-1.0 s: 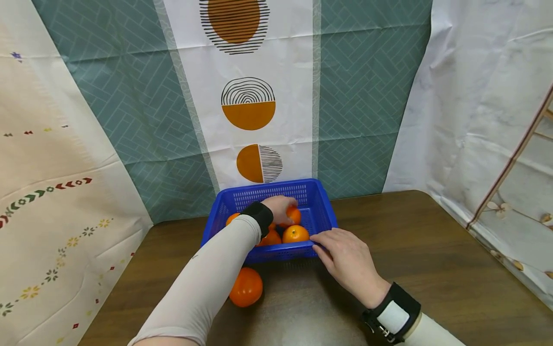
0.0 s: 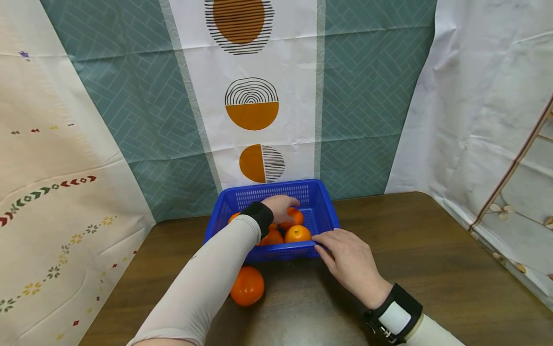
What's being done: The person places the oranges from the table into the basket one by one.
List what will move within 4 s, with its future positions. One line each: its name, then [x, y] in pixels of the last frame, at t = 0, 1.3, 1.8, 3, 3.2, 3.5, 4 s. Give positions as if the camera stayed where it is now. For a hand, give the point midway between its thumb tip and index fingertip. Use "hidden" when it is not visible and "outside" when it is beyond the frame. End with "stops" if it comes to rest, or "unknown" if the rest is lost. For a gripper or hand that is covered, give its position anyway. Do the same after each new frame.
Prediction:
left hand: [296, 214] [282, 200] [269, 204] [252, 217] [252, 222] [250, 228] [240, 243]

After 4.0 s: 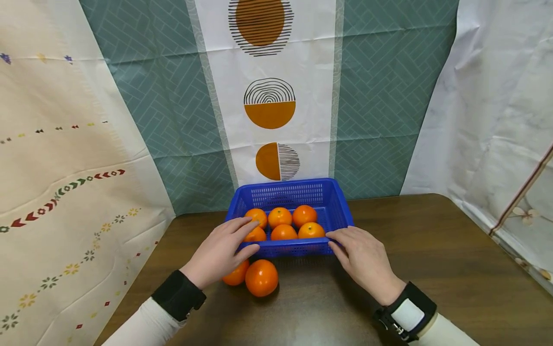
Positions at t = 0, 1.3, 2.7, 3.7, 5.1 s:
left hand: [256, 237] [238, 273] [238, 279] [234, 276] [231, 271]

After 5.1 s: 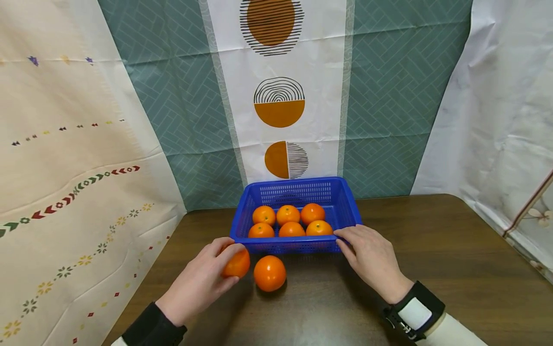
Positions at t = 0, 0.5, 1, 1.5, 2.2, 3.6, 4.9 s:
orange: [235, 261] [240, 253] [248, 238] [257, 225] [266, 212] [276, 212] [280, 214]
left hand: [240, 265] [244, 257] [252, 242] [261, 230] [270, 215] [281, 211] [285, 214]

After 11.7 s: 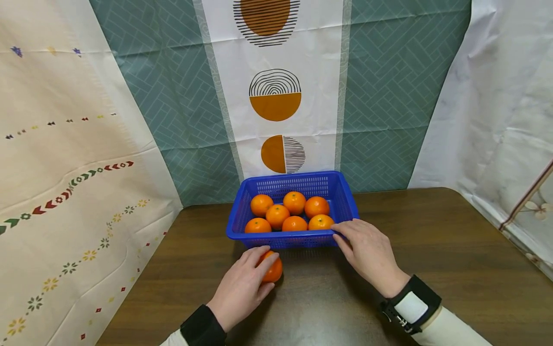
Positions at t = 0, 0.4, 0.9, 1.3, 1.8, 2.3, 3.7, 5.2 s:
orange: [268, 267] [268, 267] [268, 268] [268, 268] [269, 268] [274, 267] [286, 211] [304, 205]
left hand: [275, 272] [274, 273] [273, 273] [273, 274] [274, 274] [280, 274] [290, 212] [310, 203]

